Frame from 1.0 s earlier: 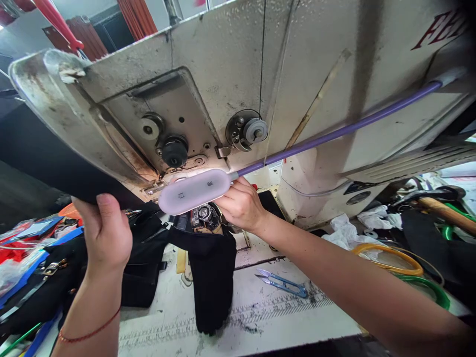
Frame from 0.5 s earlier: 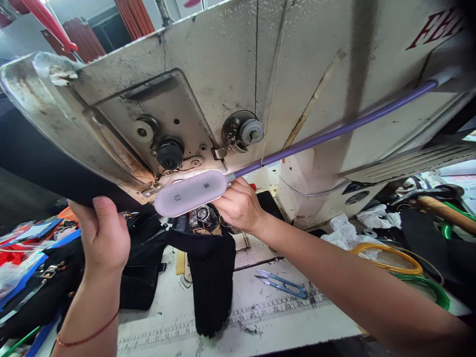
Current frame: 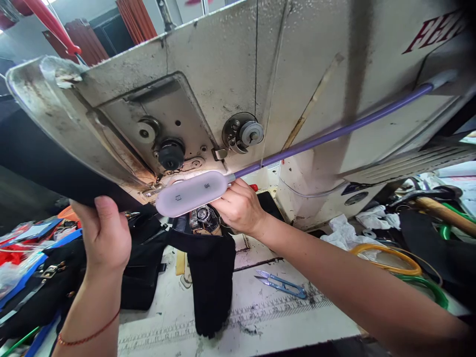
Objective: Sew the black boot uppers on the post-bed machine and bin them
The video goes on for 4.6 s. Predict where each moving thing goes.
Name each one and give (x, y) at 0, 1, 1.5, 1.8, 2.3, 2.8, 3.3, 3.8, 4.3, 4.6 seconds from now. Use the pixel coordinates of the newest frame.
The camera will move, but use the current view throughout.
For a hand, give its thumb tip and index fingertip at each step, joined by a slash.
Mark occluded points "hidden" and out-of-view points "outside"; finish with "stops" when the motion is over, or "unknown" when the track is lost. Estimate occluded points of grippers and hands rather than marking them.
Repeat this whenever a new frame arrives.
black boot upper: (210, 276) (210, 276) (210, 276) (210, 276) (208, 282) (208, 285) (204, 279) (203, 276) (195, 282) (195, 282)
red-handled screwdriver: (253, 187) (256, 190) (252, 185) (303, 209) (395, 252) (378, 251) (344, 243) (362, 241) stops
left hand: (105, 197)/(100, 177) (105, 197)/(89, 174) (109, 196)/(94, 172) unknown
right hand: (214, 197)/(212, 202) (214, 199)/(215, 205) (215, 196)/(214, 202) (210, 200)/(211, 203) (388, 262)/(370, 243) (377, 254)/(360, 245) (354, 241)/(335, 235) (197, 216)/(196, 218) (226, 194)/(229, 201) unknown

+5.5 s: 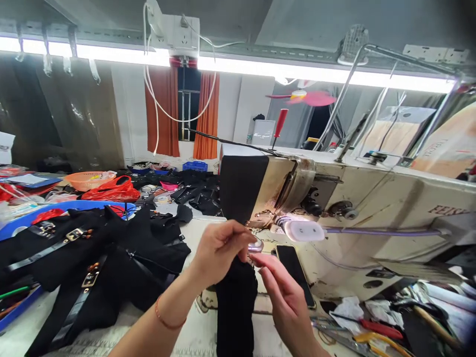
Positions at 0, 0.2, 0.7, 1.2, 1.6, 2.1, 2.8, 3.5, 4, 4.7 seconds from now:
blue thread snips: hidden hidden hidden hidden (296, 333) (281, 293) (287, 273) (283, 261) (272, 250) (275, 256)
left hand: (255, 234)/(256, 248) (254, 293)/(251, 309) (257, 212)/(216, 170) (306, 330)/(322, 318) (267, 288)/(273, 289) (268, 281)/(270, 286) (239, 234)/(240, 238) (255, 232)/(251, 229) (255, 228)/(254, 231) (241, 236)/(246, 241)
right hand: (264, 270)/(252, 257) (270, 262)/(262, 248) (253, 278)/(242, 274) (318, 313)/(309, 307) (312, 337)/(298, 335) (291, 290)/(301, 307) (267, 254)/(263, 253) (266, 241)/(265, 239) (259, 234)/(256, 232) (257, 242)/(256, 244)

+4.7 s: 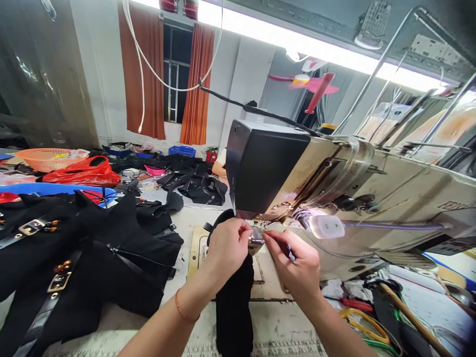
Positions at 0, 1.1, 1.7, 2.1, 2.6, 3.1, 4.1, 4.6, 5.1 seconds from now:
black boot upper: (235, 300) (233, 301) (234, 301) (239, 327) (240, 294) (235, 290) (230, 294) stops
blue thread snips: (286, 251) (275, 252) (280, 262) (284, 277) (301, 284) (285, 278) (274, 276) stops
left hand: (247, 229)/(251, 235) (246, 224)/(248, 226) (250, 223)/(252, 229) (265, 288)/(265, 290) (241, 233)/(246, 237) (244, 230)/(248, 234) stops
right hand: (268, 237)/(265, 239) (263, 235)/(262, 233) (271, 246)/(272, 236) (261, 271)/(256, 280) (280, 266)/(277, 272) (267, 265)/(265, 271) (257, 263)/(256, 271) (258, 262)/(258, 268) (257, 261)/(257, 265)

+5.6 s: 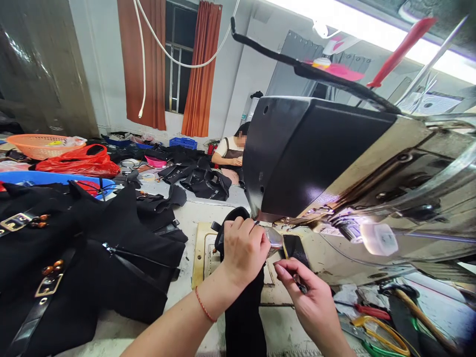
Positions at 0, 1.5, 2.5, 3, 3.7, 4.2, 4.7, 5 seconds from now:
black boot upper: (244, 305) (255, 303) (244, 305) stops
blue thread snips: (300, 284) (304, 261) (300, 261) (300, 261) (299, 259) (294, 251) stops
right hand: (277, 267)/(275, 271) (289, 249)/(283, 247) (286, 249)/(281, 245) (285, 249)/(280, 245) (284, 246)/(279, 244) (279, 241)/(275, 238) (276, 239)/(271, 234) (277, 239)/(271, 235)

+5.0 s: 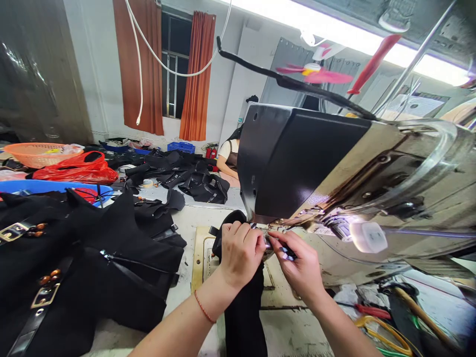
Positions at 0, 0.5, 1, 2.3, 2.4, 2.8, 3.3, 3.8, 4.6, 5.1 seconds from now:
black boot upper: (244, 305) (244, 305) (243, 305) (244, 304) (244, 304) (245, 306) (248, 296) (261, 302) (268, 295) (272, 298)
blue thread snips: (286, 251) (286, 251) (286, 250) (284, 249) (283, 247) (281, 247) (307, 270) (307, 272) (297, 267) (294, 261)
left hand: (258, 234)/(259, 240) (258, 233)/(259, 241) (257, 233)/(259, 241) (258, 233)/(259, 240) (259, 234)/(259, 242) (257, 236)/(263, 236) (246, 221)/(251, 228) (248, 253)/(248, 249) (258, 251)/(261, 254) (264, 257)/(269, 260)
right hand: (273, 241)/(268, 236) (273, 241)/(268, 237) (273, 242)/(268, 236) (272, 239)/(267, 235) (271, 238)/(266, 234) (270, 239)/(267, 238) (293, 264)/(291, 266) (302, 265)/(291, 266) (283, 258)/(271, 258) (285, 268)/(288, 271)

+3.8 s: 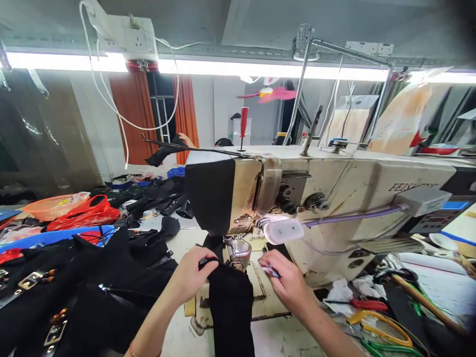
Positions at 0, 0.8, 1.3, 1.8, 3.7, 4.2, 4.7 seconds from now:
black boot upper: (231, 305) (235, 298) (237, 299) (236, 305) (234, 274) (232, 276) (231, 280)
blue thread snips: (271, 272) (258, 268) (254, 262) (252, 263) hidden hidden (284, 285)
left hand: (218, 263)/(220, 260) (228, 260)/(232, 262) (231, 264)/(236, 266) (232, 271)/(234, 272) (230, 243)/(233, 240) (229, 243)/(232, 240) (231, 244)/(235, 243)
right hand: (267, 265)/(259, 269) (245, 262)/(239, 264) (247, 270)/(249, 272) (240, 269)/(243, 277) unknown

